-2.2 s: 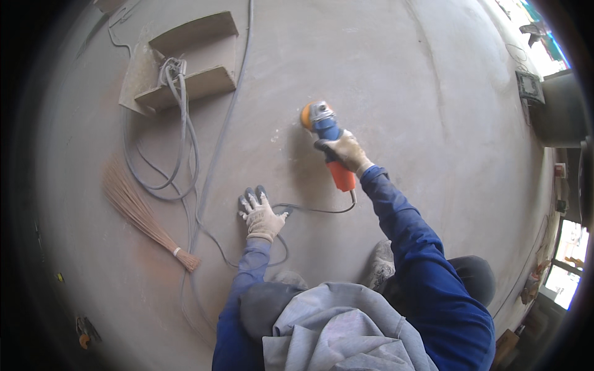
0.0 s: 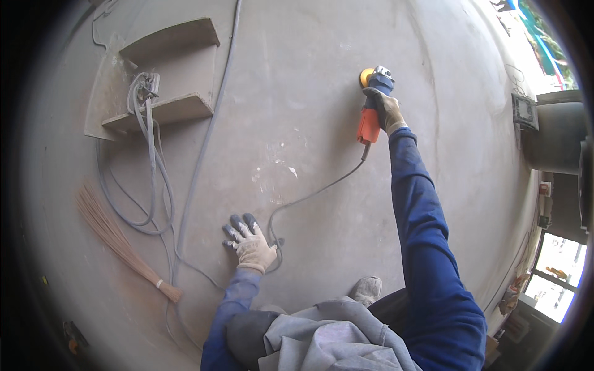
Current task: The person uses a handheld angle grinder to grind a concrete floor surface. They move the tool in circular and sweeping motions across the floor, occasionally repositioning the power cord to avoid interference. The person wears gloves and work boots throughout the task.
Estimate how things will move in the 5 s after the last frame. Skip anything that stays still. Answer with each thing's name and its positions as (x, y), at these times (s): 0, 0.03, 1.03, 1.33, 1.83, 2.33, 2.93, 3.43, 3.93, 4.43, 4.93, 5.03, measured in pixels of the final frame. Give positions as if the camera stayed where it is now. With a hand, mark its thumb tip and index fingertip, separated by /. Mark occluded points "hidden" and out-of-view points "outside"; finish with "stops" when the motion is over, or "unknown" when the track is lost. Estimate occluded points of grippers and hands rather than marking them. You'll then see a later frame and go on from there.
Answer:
blue and orange angle grinder: (374, 102) (374, 101) (432, 147) (424, 144) (399, 172) (272, 209) (436, 229) (530, 197) (412, 141) (453, 146) (451, 142) (443, 138)
right hand: (361, 90)/(363, 98) (365, 89)/(367, 98) (431, 132)/(426, 136) (422, 135)/(419, 138) (396, 162)/(396, 165) (258, 219)/(268, 209) (443, 216)/(436, 216) (526, 181)/(527, 187) (405, 136)/(407, 138) (452, 136)/(448, 142) (449, 131)/(444, 136) (440, 131)/(439, 137)

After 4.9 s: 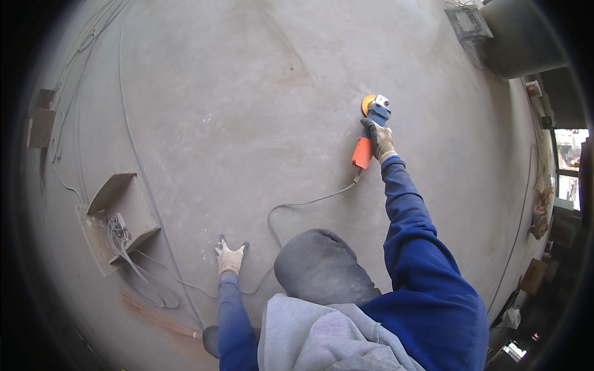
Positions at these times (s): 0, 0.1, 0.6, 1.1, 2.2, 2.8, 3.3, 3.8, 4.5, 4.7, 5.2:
blue and orange angle grinder: (371, 129) (360, 131) (298, 98) (202, 163) (181, 159) (176, 176) (187, 184) (220, 112) (265, 111) (283, 124) (227, 73)
left hand: (247, 245)/(218, 235) (245, 235)/(214, 226) (258, 223)/(223, 220) (262, 222)/(227, 220) (266, 219)/(237, 218) (266, 217)/(237, 216) (265, 215)/(234, 211) (273, 234)/(241, 232) (239, 277)/(229, 279) (222, 330)/(214, 333) (202, 336)/(191, 340)
right hand: (362, 121)/(363, 125) (351, 127)/(356, 131) (285, 96)/(295, 99) (195, 170)/(205, 165) (172, 163)/(180, 155) (170, 184)/(177, 177) (182, 192)/(188, 184) (207, 120)/(217, 118) (254, 110)/(257, 111) (270, 123)/(280, 126) (218, 83)/(224, 83)

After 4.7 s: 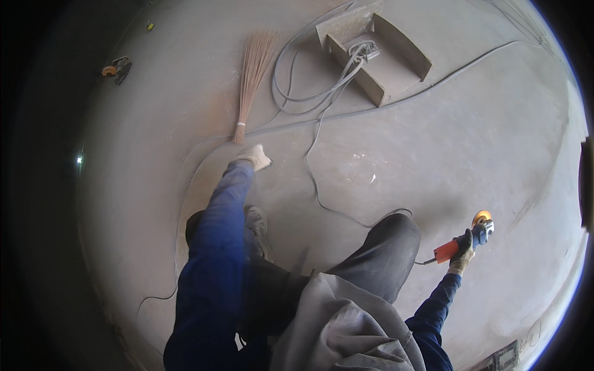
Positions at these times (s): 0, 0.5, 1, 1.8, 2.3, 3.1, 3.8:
blue and orange angle grinder: (467, 239) (515, 211) (517, 217) (509, 264) (536, 268) (493, 214) (511, 202)
wooden stand with power socket: (369, 53) (369, 53) (369, 53) (374, 51) (382, 53) stops
long thick gray cable: (419, 94) (419, 94) (419, 94) (419, 94) (419, 94) (401, 114) (394, 116)
left hand: (271, 163)/(260, 149) (265, 142)/(253, 124) (378, 102)/(386, 89) (360, 96)/(366, 90) (389, 124)/(392, 113) (386, 125)/(379, 113) (390, 187)/(380, 150)
right hand: (470, 230)/(465, 236) (511, 205)/(508, 206) (519, 215)/(515, 212) (513, 257)/(508, 259) (538, 261)/(534, 265) (483, 216)/(489, 212) (506, 195)/(507, 199)

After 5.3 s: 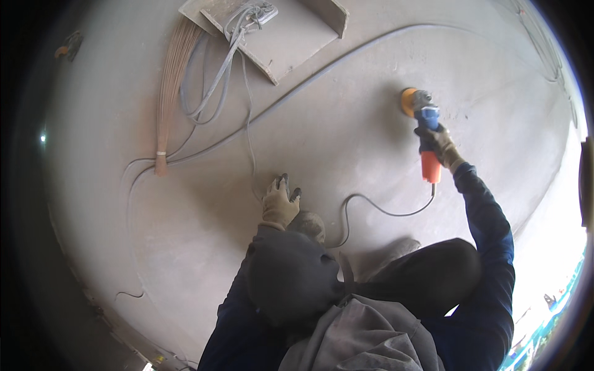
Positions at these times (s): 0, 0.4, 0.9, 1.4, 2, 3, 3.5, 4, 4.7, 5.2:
blue and orange angle grinder: (427, 133) (336, 165) (397, 108) (377, 111) (382, 98) (374, 107) (434, 82) (427, 72) (431, 75) (437, 93)
left hand: (297, 194)/(283, 176) (295, 210)/(278, 195) (301, 191)/(285, 173) (344, 155)/(314, 127) (345, 158)/(313, 133) (340, 158)/(307, 129) (347, 149)/(317, 118) (341, 153)/(313, 125) (336, 154)/(310, 126) unknown
right hand: (415, 131)/(419, 128) (328, 179)/(336, 158) (384, 104)/(389, 105) (369, 111)/(376, 108) (374, 92)/(380, 94) (364, 104)/(372, 105) (425, 70)/(425, 79) (416, 62)/(419, 69) (424, 62)/(426, 71) (431, 80)/(433, 88)

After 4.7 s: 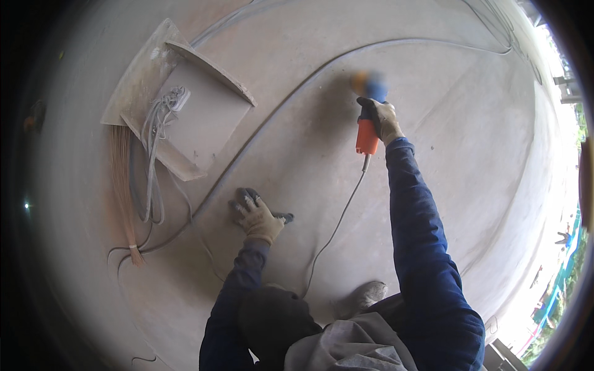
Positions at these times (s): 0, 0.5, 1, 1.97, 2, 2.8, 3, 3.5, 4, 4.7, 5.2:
blue and orange angle grinder: (369, 111) (380, 130) (360, 173) (398, 180) (389, 182) (392, 192) (403, 182) (396, 181) (380, 216) (398, 202) (437, 216)
right hand: (359, 99)/(364, 106) (369, 119)/(375, 124) (349, 171)/(357, 169) (392, 171)/(394, 174) (381, 176)/(384, 177) (386, 183)/(389, 186) (398, 171)/(398, 176) (389, 172)/(393, 175) (370, 215)/(376, 209) (392, 193)/(394, 195) (439, 206)/(435, 209)

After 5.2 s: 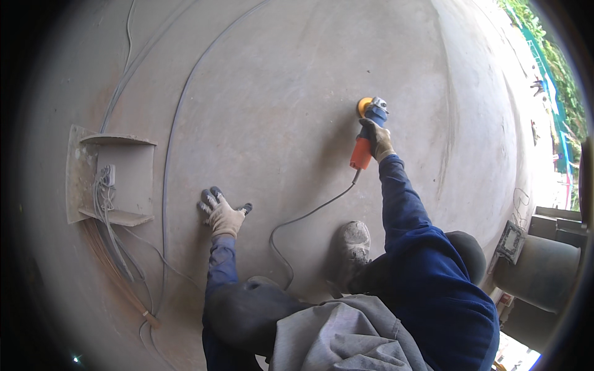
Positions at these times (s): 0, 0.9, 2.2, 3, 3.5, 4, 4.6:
blue and orange angle grinder: (368, 131) (350, 125) (350, 111) (443, 185) (372, 178) (403, 168) (411, 190)
right hand: (362, 120)/(363, 126) (341, 118)/(346, 125) (340, 103)/(344, 109) (434, 179)/(438, 182) (368, 190)/(375, 187) (398, 161)/(399, 166) (407, 181)/(407, 187)

